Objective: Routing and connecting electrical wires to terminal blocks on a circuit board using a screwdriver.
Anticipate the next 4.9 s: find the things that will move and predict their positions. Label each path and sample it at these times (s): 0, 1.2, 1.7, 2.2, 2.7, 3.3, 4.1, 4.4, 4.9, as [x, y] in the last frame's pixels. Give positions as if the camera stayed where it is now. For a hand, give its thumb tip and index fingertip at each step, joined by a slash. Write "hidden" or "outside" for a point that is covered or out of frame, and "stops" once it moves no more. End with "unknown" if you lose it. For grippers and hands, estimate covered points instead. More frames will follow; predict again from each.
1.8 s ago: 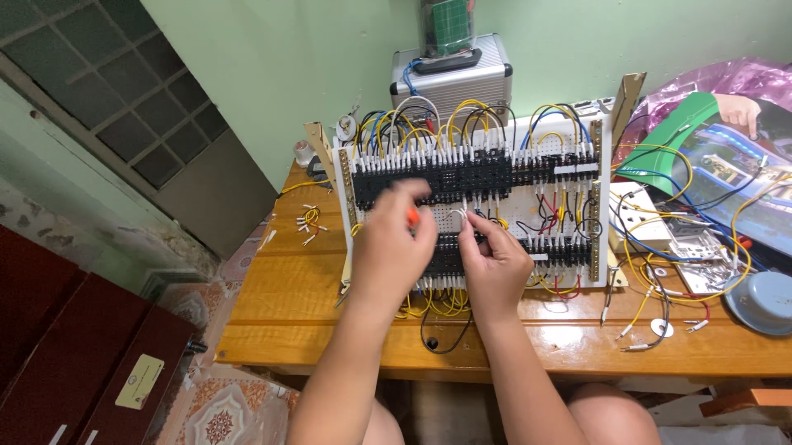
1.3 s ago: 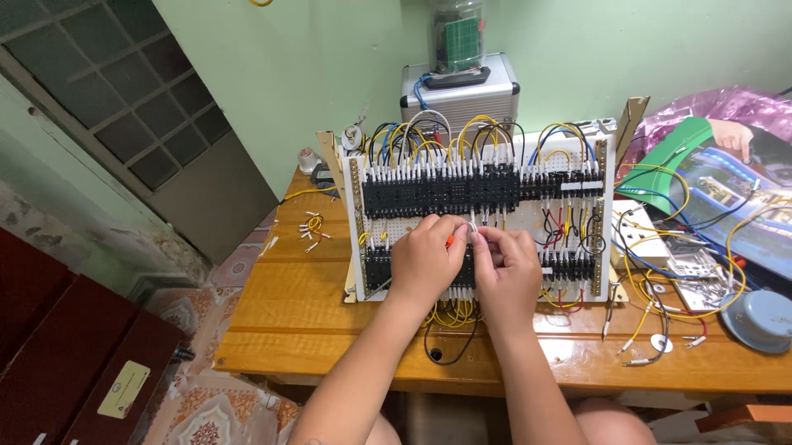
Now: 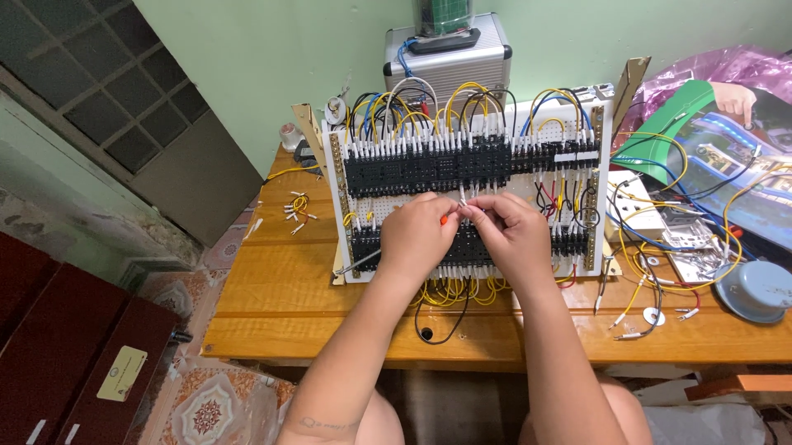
orange and blue screwdriver: [436, 224] [441, 222] [413, 214] [441, 250] [447, 253] [445, 262] [448, 271] [453, 278] [452, 279]
left hand: [454, 216]/[457, 214] [450, 217]/[450, 224] [416, 228]/[421, 177] [450, 264]/[439, 244] [463, 278]/[469, 268] [456, 286]/[476, 276] [469, 305]/[465, 297] [467, 319]/[476, 316] [469, 304]/[496, 304]
right hand: [467, 208]/[466, 204] [463, 214]/[465, 217] stops

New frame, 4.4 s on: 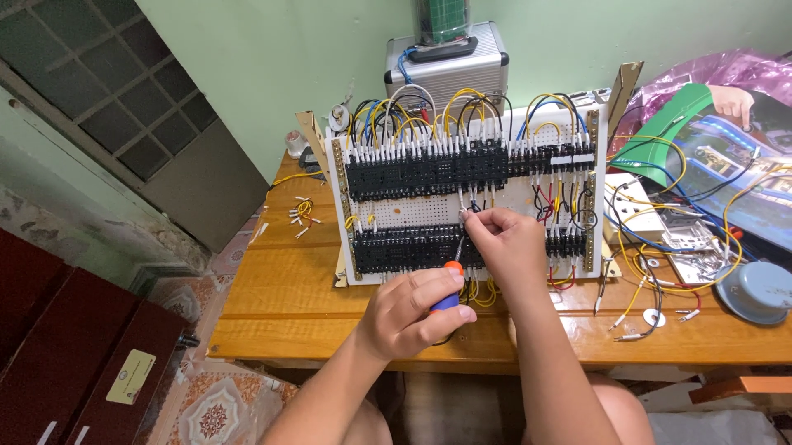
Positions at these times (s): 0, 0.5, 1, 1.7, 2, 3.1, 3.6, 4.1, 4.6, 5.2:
orange and blue screwdriver: [452, 277] [451, 277] [457, 266] [460, 262] [462, 266] [461, 264] [462, 266] [461, 270] [465, 269] [469, 271]
left hand: [465, 317]/[473, 313] [467, 302]/[493, 301] [476, 310]/[495, 312] [473, 319]/[488, 296] [467, 297]/[498, 300] [462, 303]/[491, 296] [472, 303]/[498, 306] [473, 290]/[501, 297] [495, 300]/[515, 309] [500, 303]/[518, 311]

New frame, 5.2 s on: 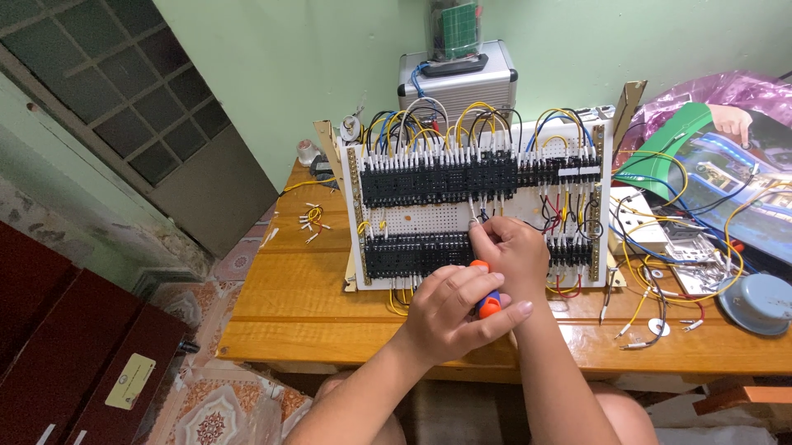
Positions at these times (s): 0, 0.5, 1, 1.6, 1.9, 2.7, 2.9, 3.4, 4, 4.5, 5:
orange and blue screwdriver: [481, 273] [483, 278] [430, 257] [460, 235] [460, 237] [468, 244] [465, 262] [339, 279] [386, 315] [509, 216] [535, 190]
left hand: [511, 305]/[530, 312] [503, 296]/[527, 301] [443, 250]/[434, 213] [470, 232]/[463, 220] [465, 238]/[464, 221] [461, 246]/[474, 228] [458, 263]/[475, 238] [355, 262]/[345, 237] [359, 293]/[370, 295] [535, 228]/[510, 215] [564, 190]/[540, 178]
right hand: [475, 226]/[479, 243] [470, 226]/[474, 229] [479, 229]/[473, 223] [492, 224]/[489, 215] [481, 234]/[475, 221] [479, 230]/[475, 224] [479, 239]/[472, 221] [674, 234]/[677, 216] [580, 206]/[592, 191] [529, 210]/[543, 216] [542, 198]/[548, 201]

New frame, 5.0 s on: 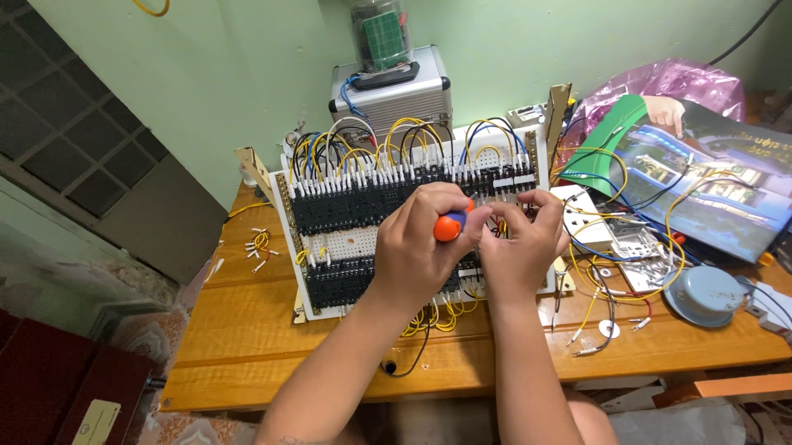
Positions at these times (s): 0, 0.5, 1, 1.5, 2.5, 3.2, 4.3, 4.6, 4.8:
orange and blue screwdriver: [458, 216] [479, 229] [495, 240] [486, 234] [489, 215] [471, 237] [504, 335] [486, 319] [490, 313]
left hand: [487, 214]/[462, 203] [494, 213]/[492, 209] [513, 219]/[507, 220] [507, 216]/[500, 219] [505, 228]/[511, 214] [495, 261]/[465, 237] [515, 379]/[554, 389] [518, 344]/[506, 348] [507, 371]/[519, 333]
right hand: [484, 210]/[490, 214] [488, 211]/[494, 217] [495, 214]/[498, 216] [496, 214]/[498, 217] [502, 214]/[505, 223] [524, 215]/[539, 218] [480, 255]/[478, 214] [480, 253]/[475, 219] [475, 255]/[474, 219]

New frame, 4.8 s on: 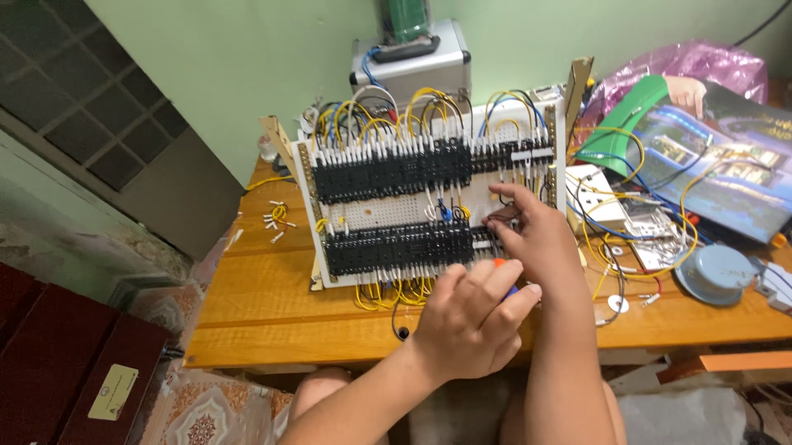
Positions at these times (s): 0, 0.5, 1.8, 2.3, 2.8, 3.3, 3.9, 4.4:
orange and blue screwdriver: [504, 272] [495, 278] [401, 294] [405, 295] hidden hidden hidden [337, 272]
short black wire: [502, 215] [496, 216] [450, 262] [443, 263] [439, 289] [434, 258] [419, 272] [389, 264]
left hand: [518, 326]/[531, 290] [539, 315]/[511, 302] [433, 283]/[438, 266] [425, 279]/[431, 265] [419, 277]/[422, 274] [421, 275]/[423, 264] [410, 284]/[414, 267] [362, 246]/[368, 240]
right hand: [488, 225]/[489, 190] [488, 225]/[483, 198] [463, 268]/[442, 199] [447, 288]/[443, 244] [452, 310]/[442, 311] [441, 249]/[430, 236] [417, 287]/[397, 251] [430, 297]/[421, 300]

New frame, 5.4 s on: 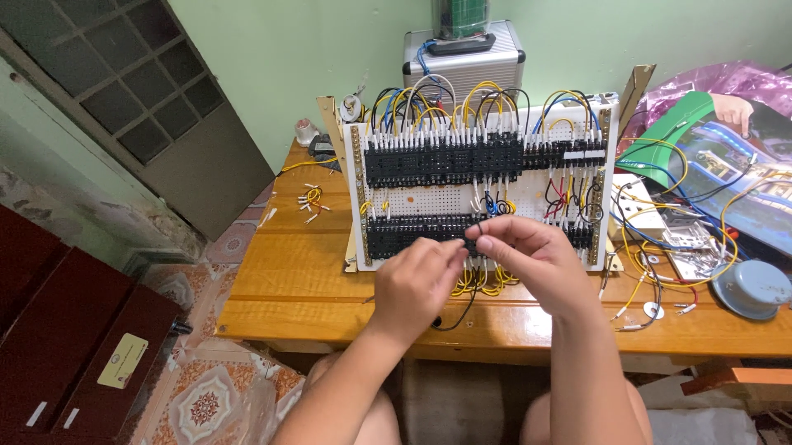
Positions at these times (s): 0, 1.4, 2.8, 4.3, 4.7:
orange and blue screwdriver: hidden hidden [409, 261] [424, 298] [419, 297]
short black wire: [469, 245] [455, 243] [449, 231] [455, 236] [450, 238]
left hand: [460, 256]/[461, 245] [448, 248]/[450, 245] [439, 241]/[442, 228] [448, 247]/[451, 230] [448, 248]/[447, 241]
right hand: [477, 243]/[467, 237] [456, 251]/[455, 245] [456, 235]/[453, 235] [454, 247]/[458, 230] [452, 245]/[458, 233]

